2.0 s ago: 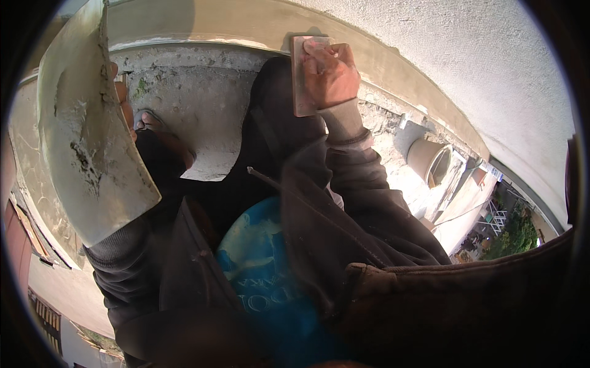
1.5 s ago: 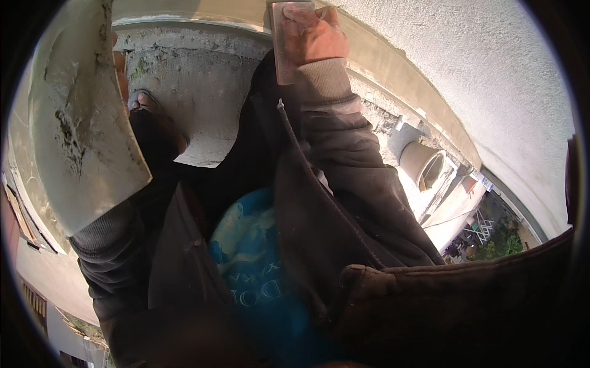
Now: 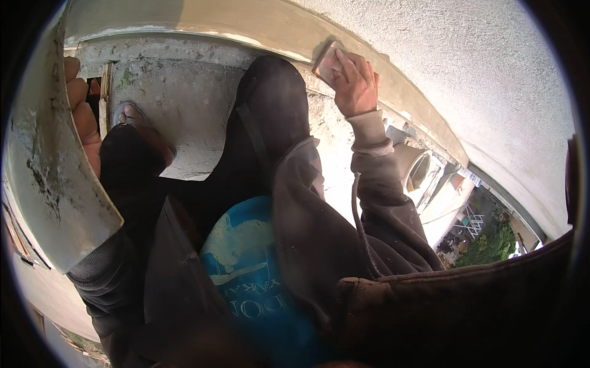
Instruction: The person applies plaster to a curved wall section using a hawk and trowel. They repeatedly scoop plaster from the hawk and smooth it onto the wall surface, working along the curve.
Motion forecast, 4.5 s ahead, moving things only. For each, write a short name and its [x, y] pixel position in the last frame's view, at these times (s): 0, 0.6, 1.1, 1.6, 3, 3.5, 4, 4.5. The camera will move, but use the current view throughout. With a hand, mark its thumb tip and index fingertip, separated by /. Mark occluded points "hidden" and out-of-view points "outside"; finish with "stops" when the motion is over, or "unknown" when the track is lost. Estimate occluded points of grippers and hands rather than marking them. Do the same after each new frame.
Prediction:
flat plaster hawk: [48, 156] [55, 173] [54, 155] [36, 191] [33, 178] [28, 118] [23, 158] [19, 183]
red rectangular plastering trowel: [339, 67] [295, 31] [298, 36] [215, 32] [340, 64] [193, 7] [278, 29] [269, 35]
left hand: [42, 109]/[61, 74] [37, 126]/[53, 91] [30, 122]/[45, 87] unknown
right hand: [337, 73]/[337, 51] [294, 38]/[285, 19] [302, 41]/[292, 21] [215, 40]/[192, 33] [342, 58]/[335, 48] [203, 17]/[204, 13] [283, 42]/[280, 30] [267, 49]/[258, 39]

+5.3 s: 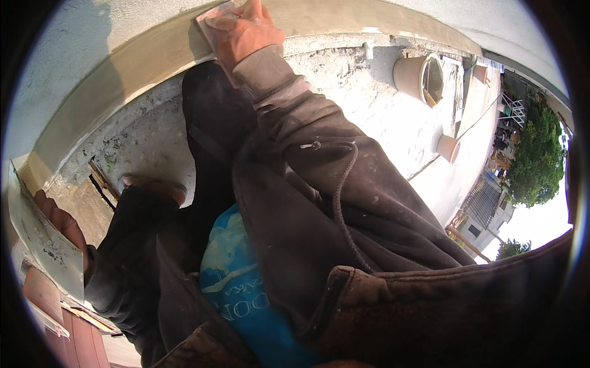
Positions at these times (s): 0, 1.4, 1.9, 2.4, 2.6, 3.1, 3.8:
flat plaster hawk: [41, 237] [45, 221] [47, 228] [49, 229] [43, 232] [53, 256] [57, 258]
red rectangular plastering trowel: [224, 37] [372, 24] [390, 26] [396, 24] [256, 16] [354, 16] [256, 14]
left hand: [34, 222]/[27, 191] [35, 207]/[35, 183] [37, 199]/[39, 184] [38, 198]/[43, 190] [34, 205]/[36, 190] [36, 238]/[34, 220] [35, 221]/[32, 202]
right hand: [236, 18]/[242, 14] [369, 15]/[364, 11] [391, 15]/[389, 12] [395, 16]/[393, 15] [252, 15]/[252, 9] [343, 14]/[336, 7] [257, 25]/[237, 18]

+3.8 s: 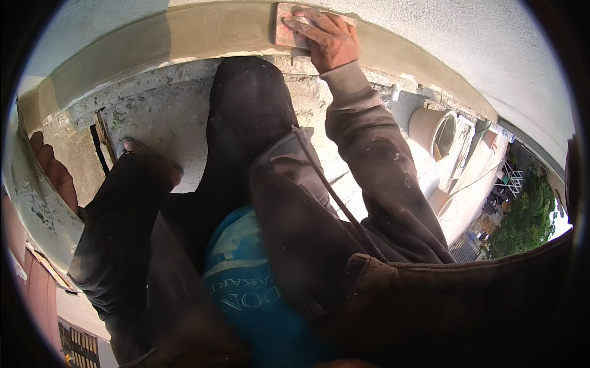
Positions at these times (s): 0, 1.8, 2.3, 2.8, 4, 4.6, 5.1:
flat plaster hawk: [37, 202] hidden hidden hidden [29, 218] [31, 172] [54, 144]
red rectangular plastering trowel: [312, 28] [238, 36] [250, 25] [280, 30] [392, 66] [273, 39] [316, 107]
right hand: [309, 38]/[293, 24] [249, 45]/[227, 43] [252, 28]/[234, 17] [270, 34]/[251, 29] [356, 53]/[348, 46] [267, 46]/[256, 35] [347, 96]/[322, 73]

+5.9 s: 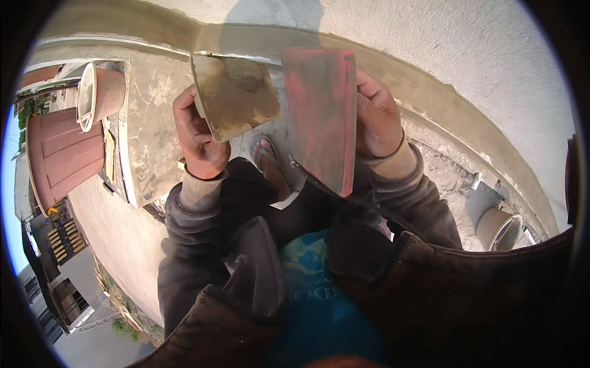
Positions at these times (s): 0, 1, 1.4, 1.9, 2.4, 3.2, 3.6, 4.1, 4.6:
flat plaster hawk: [234, 94] [270, 77] [269, 70] [250, 76] [243, 76] [247, 73] [245, 74] [252, 85] [273, 96]
red rectangular plastering trowel: [320, 115] [406, 107] [364, 84] [394, 86] [315, 78] [339, 74] [393, 86] [307, 71] [284, 105]
left hand: [230, 115]/[201, 85] [259, 86]/[249, 68] [257, 77]/[249, 62] [239, 83]/[230, 70] [233, 82]/[225, 70] [237, 78]/[229, 68] [235, 78]/[227, 68] [235, 81]/[240, 67] [261, 90]/[280, 80]
right hand: [344, 91]/[319, 65] [412, 91]/[412, 83] [364, 70]/[373, 63] [396, 71]/[409, 74] [318, 57]/[331, 54] [332, 47]/[334, 54] [393, 70]/[407, 72] [314, 59]/[310, 46] [305, 113]/[281, 88]

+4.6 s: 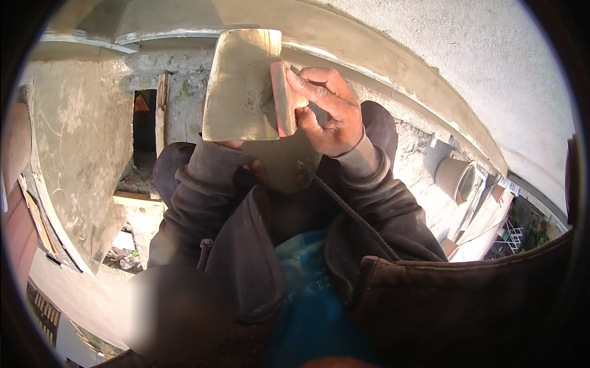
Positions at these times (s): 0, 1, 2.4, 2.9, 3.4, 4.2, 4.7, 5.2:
flat plaster hawk: [242, 86] [220, 83] [211, 82] [211, 86] [213, 83] [215, 79] [210, 80] [203, 79]
red rectangular plastering trowel: [284, 98] [399, 97] [375, 71] [374, 87] [320, 70] [308, 37] [322, 27] [321, 26]
left hand: [227, 80]/[248, 62] [189, 83]/[210, 62] [173, 91]/[195, 74] [178, 86]/[199, 67] [177, 88]/[196, 68] [182, 85]/[196, 66] [176, 86]/[190, 66] [166, 83]/[184, 67]
right hand: [307, 107]/[287, 75] [407, 84]/[411, 73] [374, 57]/[381, 50] [374, 66]/[379, 57] [314, 51]/[320, 38] [313, 42]/[295, 27] [327, 31]/[316, 14] [322, 32]/[311, 15]

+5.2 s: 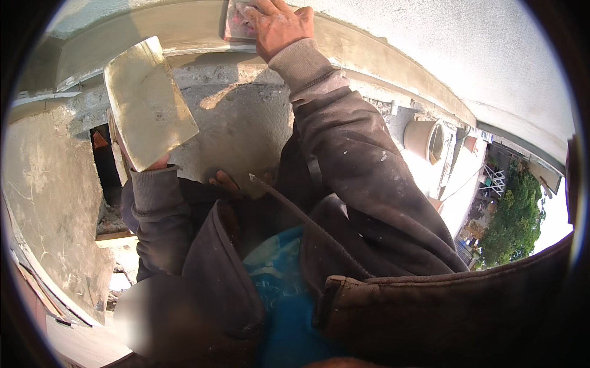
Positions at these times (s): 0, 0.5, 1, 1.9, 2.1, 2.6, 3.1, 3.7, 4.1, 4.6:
flat plaster hawk: [149, 103] [148, 101] [146, 100] [186, 77] [201, 67] [175, 72] [147, 81] [130, 92] [140, 104] [326, 117]
red rectangular plastering trowel: [256, 20] [289, 42] [265, 30] [362, 83] [282, 51] [295, 53] [318, 59] [229, 45] [308, 41] [351, 56]
left hand: [114, 116]/[129, 95] [119, 112]/[127, 89] [120, 107]/[133, 79] [160, 78]/[179, 57] [174, 72]/[192, 53] [158, 74]/[177, 54] [123, 87]/[140, 63] [106, 92]/[122, 65] [114, 103]/[129, 69] [326, 151]/[324, 103]
right hand: [259, 27]/[245, 12] [291, 48]/[265, 33] [265, 37]/[244, 23] [368, 63]/[369, 57] [289, 26]/[289, 22] [301, 27]/[300, 28] [330, 33]/[327, 33] [225, 53]/[212, 51] [306, 52]/[293, 47] [352, 63]/[342, 60]

